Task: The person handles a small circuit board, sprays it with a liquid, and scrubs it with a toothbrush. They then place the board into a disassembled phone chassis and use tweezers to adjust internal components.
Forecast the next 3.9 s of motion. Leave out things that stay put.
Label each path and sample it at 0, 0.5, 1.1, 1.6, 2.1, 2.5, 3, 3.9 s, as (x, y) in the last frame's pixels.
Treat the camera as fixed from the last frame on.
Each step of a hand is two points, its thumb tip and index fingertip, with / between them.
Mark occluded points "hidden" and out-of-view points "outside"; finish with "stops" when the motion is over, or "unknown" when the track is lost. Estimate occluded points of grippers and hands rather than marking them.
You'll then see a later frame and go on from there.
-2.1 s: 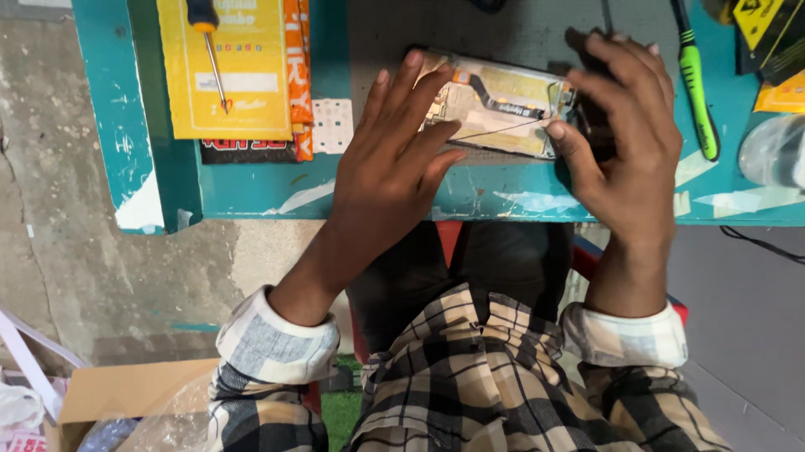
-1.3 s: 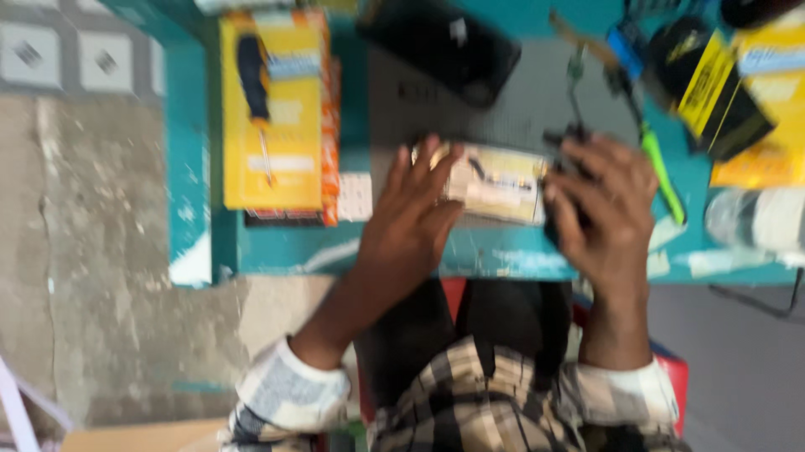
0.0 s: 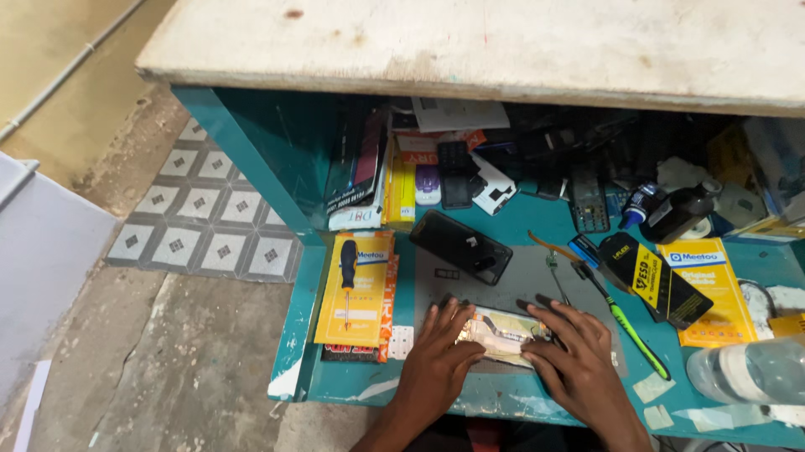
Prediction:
right hand: (528, 359)/(529, 349) (531, 365)/(531, 355) (531, 370)/(538, 365) (525, 375)/(533, 366) (526, 377)/(534, 368) (527, 381)/(533, 371) (525, 385)/(530, 375) (519, 384)/(525, 374)

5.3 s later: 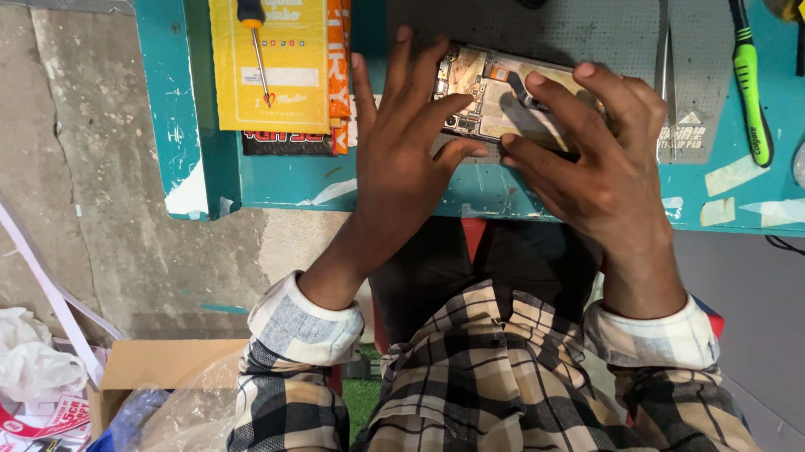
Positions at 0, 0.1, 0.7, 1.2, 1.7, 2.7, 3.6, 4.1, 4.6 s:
left hand: (483, 151)/(463, 104) (485, 149)/(462, 99) (502, 157)/(495, 109) (503, 157)/(482, 118) (503, 154)/(485, 113) (496, 155)/(481, 112) (490, 158)/(476, 123) (494, 158)/(483, 125) (493, 159)/(483, 128)
right hand: (504, 171)/(510, 148) (501, 172)/(507, 148) (500, 168)/(503, 145) (506, 162)/(507, 145) (499, 162)/(495, 146) (585, 130)/(582, 115) (573, 177)/(592, 158) (574, 181)/(587, 161) (575, 177)/(593, 157)

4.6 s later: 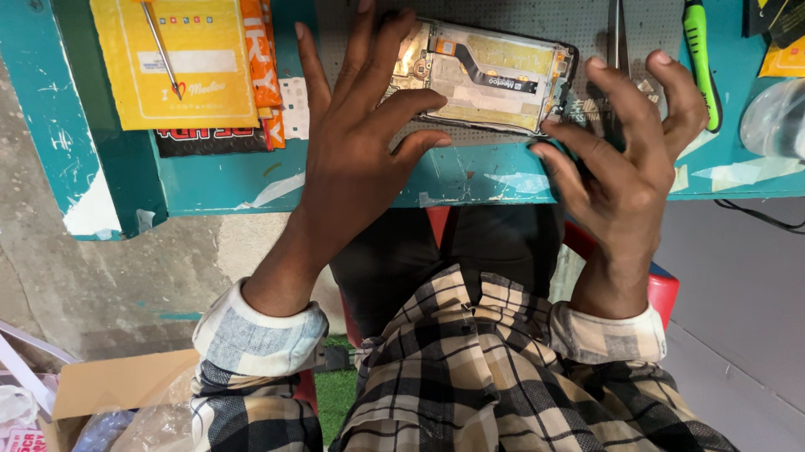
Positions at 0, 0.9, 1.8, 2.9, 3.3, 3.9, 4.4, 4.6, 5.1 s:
left hand: (449, 141)/(436, 108) (440, 125)/(431, 123) stops
right hand: (535, 154)/(551, 132) (562, 121)/(566, 111) (576, 109)/(586, 106) (517, 140)/(550, 111) (520, 137)/(555, 105) (515, 145)/(546, 115) (529, 161)/(547, 124) (538, 168)/(549, 133) (521, 148)/(541, 123)

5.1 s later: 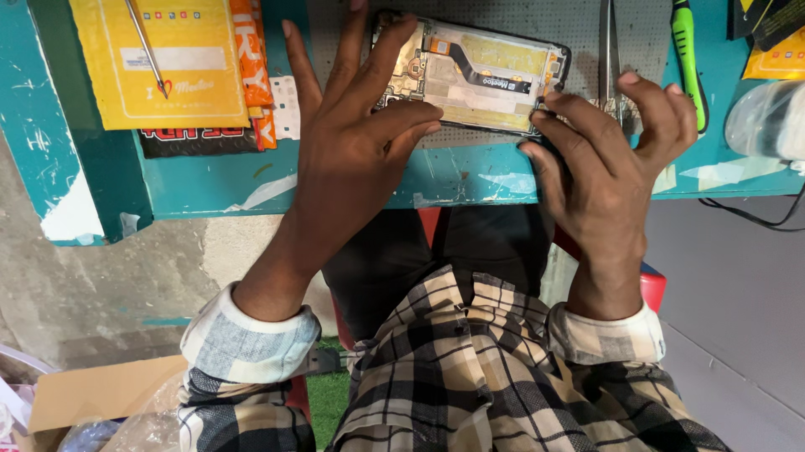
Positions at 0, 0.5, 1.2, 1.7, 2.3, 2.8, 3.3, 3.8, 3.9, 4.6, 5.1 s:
right hand: (517, 150)/(536, 125) (532, 140)/(542, 115) (528, 153)/(534, 135) (531, 155)/(522, 144) (534, 156)/(520, 141) (538, 166)/(510, 147) (531, 161)/(516, 135) (539, 156)/(541, 138) (537, 155)/(539, 138) (541, 158)/(543, 149) (547, 158)/(537, 143)

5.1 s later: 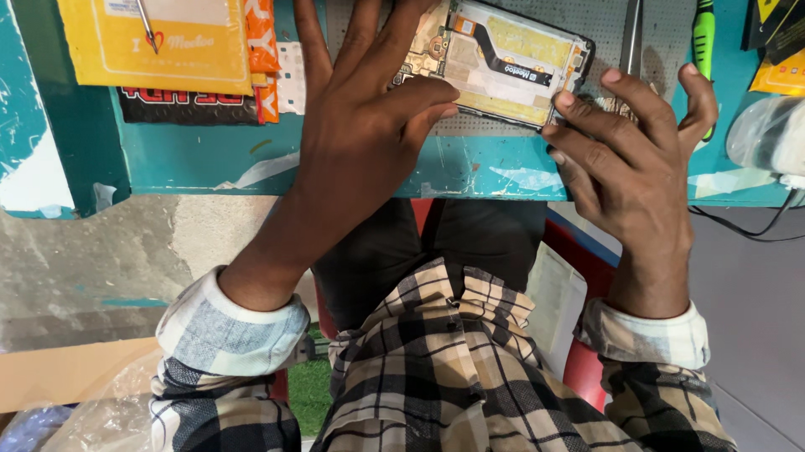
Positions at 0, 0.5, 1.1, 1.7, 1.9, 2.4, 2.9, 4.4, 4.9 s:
disassembled phone chassis: (492, 60) (494, 61) (497, 60) (498, 58) (498, 59) (499, 55) (498, 57) (476, 71) (472, 67)
left hand: (452, 103)/(440, 103) (449, 111)/(440, 103) (454, 112)/(444, 103) (448, 118)/(441, 102) (448, 110)/(436, 102) (442, 119)/(429, 54) (442, 125)/(431, 59) (444, 126)/(404, 7) (444, 106)/outside
right hand: (555, 156)/(548, 140) (548, 157)/(538, 139) (516, 168)/(509, 134) (501, 189)/(478, 119) (499, 188)/(469, 114) (505, 191)/(455, 103) (497, 187)/(450, 95) (593, 1)/outside (504, 151)/outside

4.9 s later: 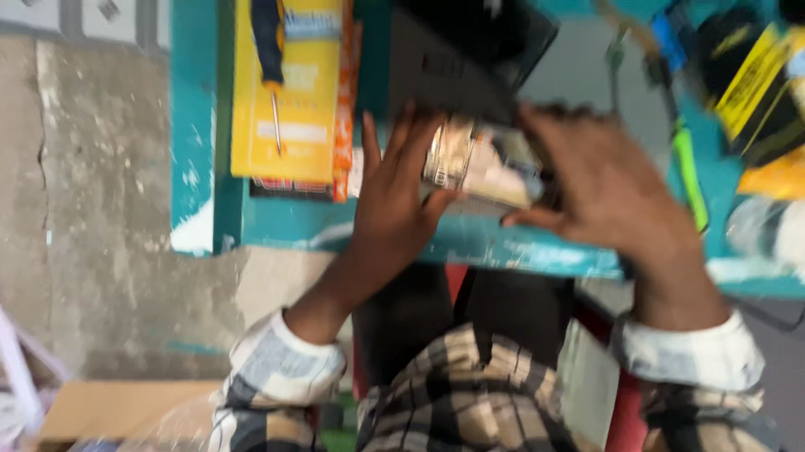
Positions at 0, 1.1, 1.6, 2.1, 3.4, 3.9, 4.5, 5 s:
disassembled phone chassis: (493, 163) (488, 146) (484, 150) (477, 159) stops
small green circuit board: (614, 56) (614, 56) (614, 56) (614, 56) (541, 105) (507, 154) (489, 166) (477, 188)
clear plastic spray bottle: (770, 234) (770, 234) (770, 234) (770, 234) (770, 234) (773, 221) (724, 325) (559, 364)
left hand: (461, 193)/(436, 122) (454, 190)/(431, 119) (439, 168)/(426, 126) (438, 181)/(435, 148) (578, 145)/(577, 109) (502, 188)/(510, 144) (486, 211)/(488, 160) (477, 224)/(476, 180)
right hand: (509, 230)/(528, 107) (514, 218)/(560, 144) (507, 211)/(542, 127) (566, 138)/(600, 104) outside (779, 237)/outside (792, 343)/outside (607, 398)/(635, 278)

